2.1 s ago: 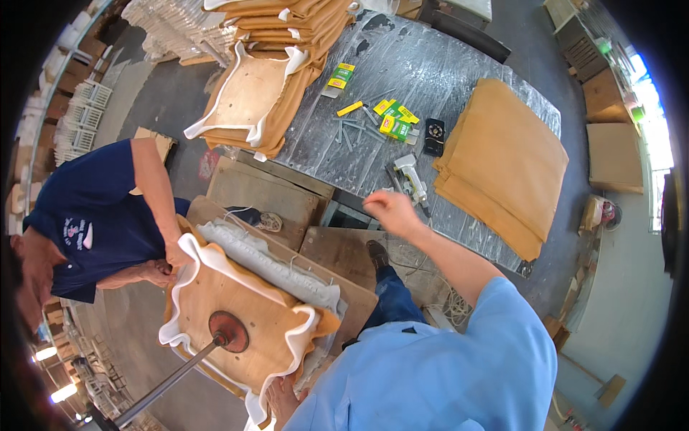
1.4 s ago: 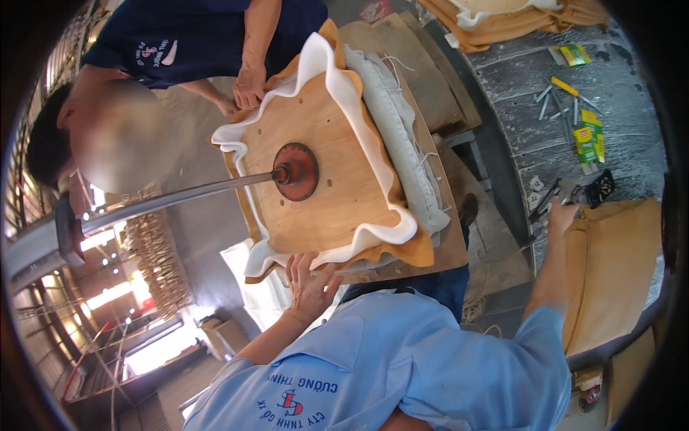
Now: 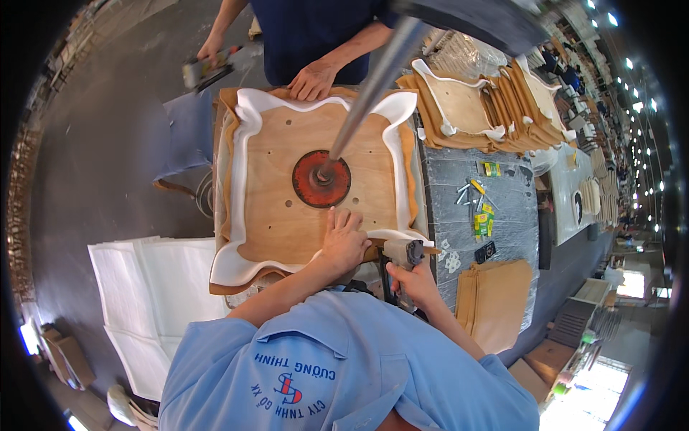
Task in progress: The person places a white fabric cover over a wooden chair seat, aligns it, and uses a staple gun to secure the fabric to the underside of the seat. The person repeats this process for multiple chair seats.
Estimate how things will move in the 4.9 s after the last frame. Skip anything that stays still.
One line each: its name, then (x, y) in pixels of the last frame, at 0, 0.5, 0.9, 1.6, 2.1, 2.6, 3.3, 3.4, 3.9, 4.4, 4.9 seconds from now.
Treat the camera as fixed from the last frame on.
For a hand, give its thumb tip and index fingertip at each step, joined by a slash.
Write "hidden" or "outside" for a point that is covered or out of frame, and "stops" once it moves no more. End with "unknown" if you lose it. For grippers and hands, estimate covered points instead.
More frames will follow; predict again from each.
grey pneumatic staple gun: (401, 256) (388, 247) (391, 247) (390, 243) (385, 242) (387, 241) (385, 246) (384, 251) (316, 263) (315, 261) (354, 286)
left hand: (369, 245)/(363, 240) (365, 250)/(355, 241) (368, 244)/(362, 240) (369, 243)/(365, 241) (361, 299)/(358, 291) (296, 276)/(293, 267) (296, 263)/(286, 262) (297, 259)/(287, 259) (305, 250)/(298, 253) (306, 254)/(298, 256) (326, 255)/(323, 245)
right hand: (387, 264)/(388, 263) (376, 257)/(382, 256) (381, 260)/(385, 260) (380, 256)/(386, 257) (373, 249)/(382, 247) (372, 249)/(382, 243) (373, 256)/(386, 241) (368, 262)/(378, 254) (308, 275)/(313, 282) (303, 275)/(317, 267) (338, 284)/(344, 276)

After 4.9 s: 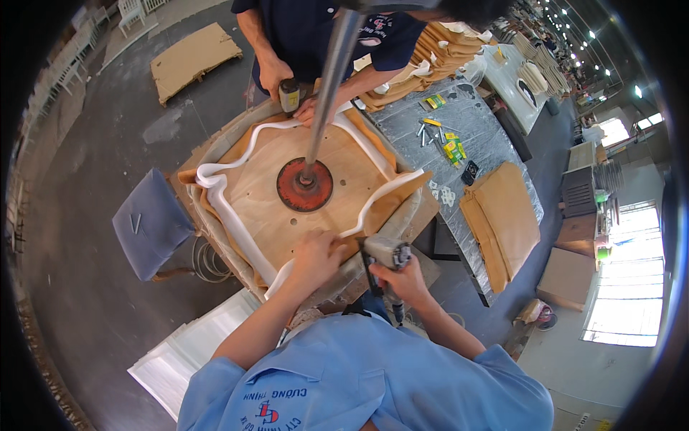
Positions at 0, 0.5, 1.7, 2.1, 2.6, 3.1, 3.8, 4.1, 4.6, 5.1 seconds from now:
grey pneumatic staple gun: (386, 256) (406, 214) (393, 213) (390, 207) (387, 214) (388, 221) (386, 225) (384, 225) (381, 221) (377, 222)
left hand: (345, 248)/(338, 241) (373, 221)/(361, 217) (369, 223)/(365, 224) (370, 227)/(363, 228) (369, 228)/(361, 225) (363, 231)/(358, 229) (359, 242)/(347, 238) (359, 235)/(352, 235) stops
right hand: (370, 265)/(371, 255) (393, 222)/(395, 222) (384, 228)/(392, 226) (379, 222)/(386, 217) (377, 228)/(384, 223) (378, 236)/(384, 235) (375, 239)/(381, 239) (375, 240)/(379, 239) (370, 235)/(377, 232) (367, 237)/(371, 233)

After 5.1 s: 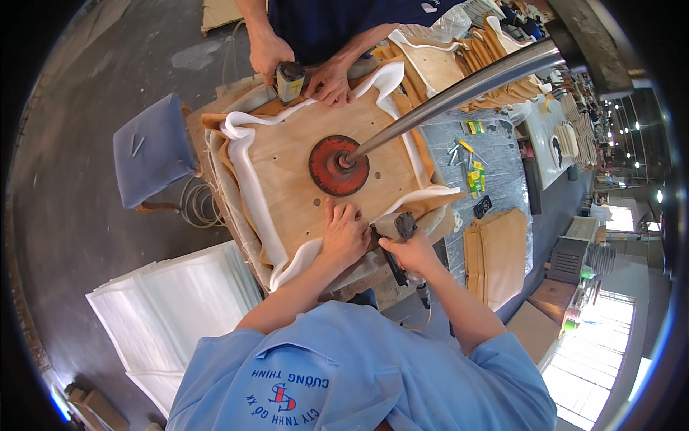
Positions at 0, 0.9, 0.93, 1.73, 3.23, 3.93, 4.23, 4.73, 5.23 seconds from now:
grey pneumatic staple gun: (395, 230) (388, 242) (388, 241) (382, 239) (373, 242) (385, 258) (384, 256) (379, 253) (375, 253)
left hand: (369, 232)/(364, 229) (358, 241)/(354, 234) (358, 240)/(354, 234) (353, 235)/(351, 232) (323, 229)/(333, 221) (263, 256)/(256, 236) (264, 261)/(258, 237) (266, 259)/(256, 234) (266, 256)/(256, 232)
right hand: (381, 241)/(385, 238) (376, 252)/(381, 249) (375, 253)/(379, 249) (367, 250)/(374, 252) (356, 254)/(363, 253) (367, 265)/(379, 245) (364, 264)/(375, 248) (361, 263)/(371, 247) (359, 262)/(368, 249)

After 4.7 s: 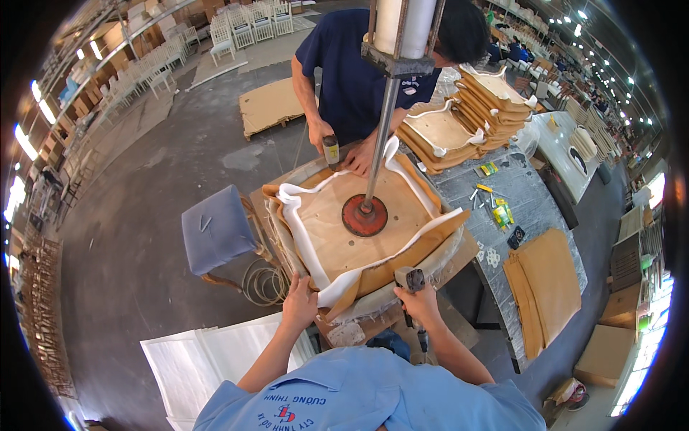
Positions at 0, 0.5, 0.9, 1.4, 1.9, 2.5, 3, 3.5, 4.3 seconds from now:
grey pneumatic staple gun: (409, 281) (406, 282) (407, 282) (407, 284) (411, 291) (409, 291) (413, 288) (418, 285) (424, 319)
left hand: (314, 295)/(306, 277) (315, 292)/(306, 275) (314, 292)/(306, 275) (311, 292)/(305, 275) (312, 290)/(306, 275) (310, 289)/(305, 275) (316, 293)/(309, 278) (315, 294)/(311, 278) (365, 315)/(371, 301)
right hand: (395, 291)/(402, 278) (392, 291)/(400, 281) (392, 291)/(400, 282) (392, 294)/(401, 279) (394, 298)/(402, 282) (393, 298)/(402, 280) (397, 296)/(405, 279) (400, 292)/(408, 281) (411, 330)/(413, 305)

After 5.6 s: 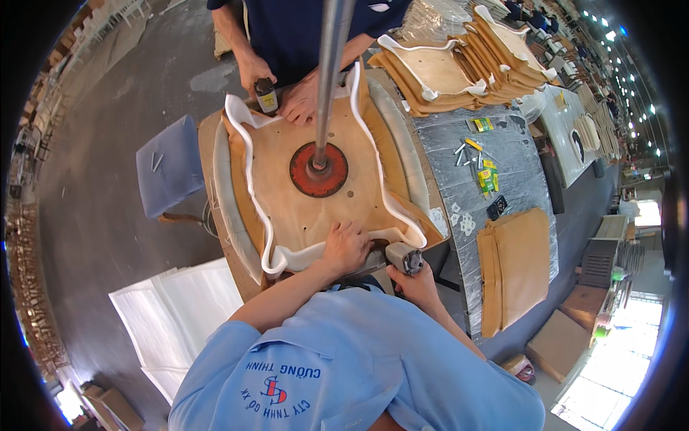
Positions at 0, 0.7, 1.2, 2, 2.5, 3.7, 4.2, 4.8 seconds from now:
grey pneumatic staple gun: (403, 260) (399, 236) (399, 234) (400, 236) (360, 261) (400, 252) (397, 238) (391, 238)
left hand: (371, 245)/(367, 242) (376, 240)/(372, 241) (375, 243)/(369, 241) (332, 262)/(326, 259) (333, 255)/(327, 256) (372, 246)/(367, 233) (374, 239)/(372, 235) (369, 240)/(366, 235)
right hand: (388, 267)/(394, 258) (386, 244)/(389, 244) (382, 243)/(389, 244) (376, 243)/(388, 246) (341, 269)/(348, 268) (381, 256)/(387, 258) (380, 245)/(384, 245) (374, 246)/(382, 245)

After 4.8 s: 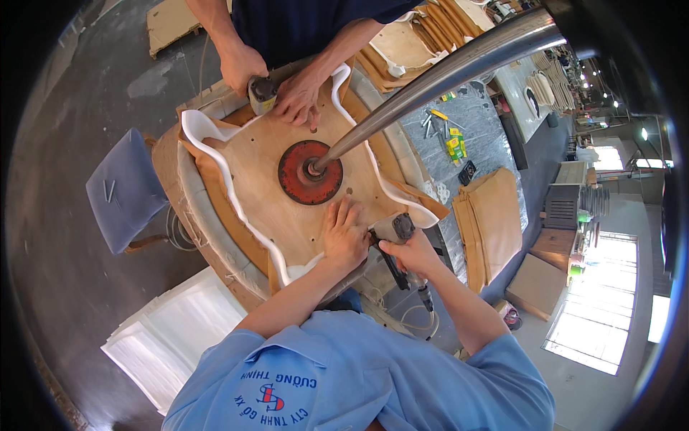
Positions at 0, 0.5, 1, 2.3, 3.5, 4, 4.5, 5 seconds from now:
grey pneumatic staple gun: (394, 232) (387, 236) (383, 235) (376, 242) (388, 251) (376, 272) (423, 284) (443, 206)
left hand: (370, 236)/(366, 230) (365, 238)/(361, 231) (359, 241)/(353, 230) (343, 238)/(345, 227) (327, 287)/(334, 266) (330, 294)/(333, 275) (334, 288)/(337, 267) (351, 300)/(329, 271)
right hand: (380, 244)/(385, 240) (374, 247)/(379, 241) (371, 248)/(375, 244) (360, 254)/(369, 255) (375, 263)/(374, 243) (367, 287)/(367, 263) (415, 284)/(422, 278) (440, 207)/(438, 206)

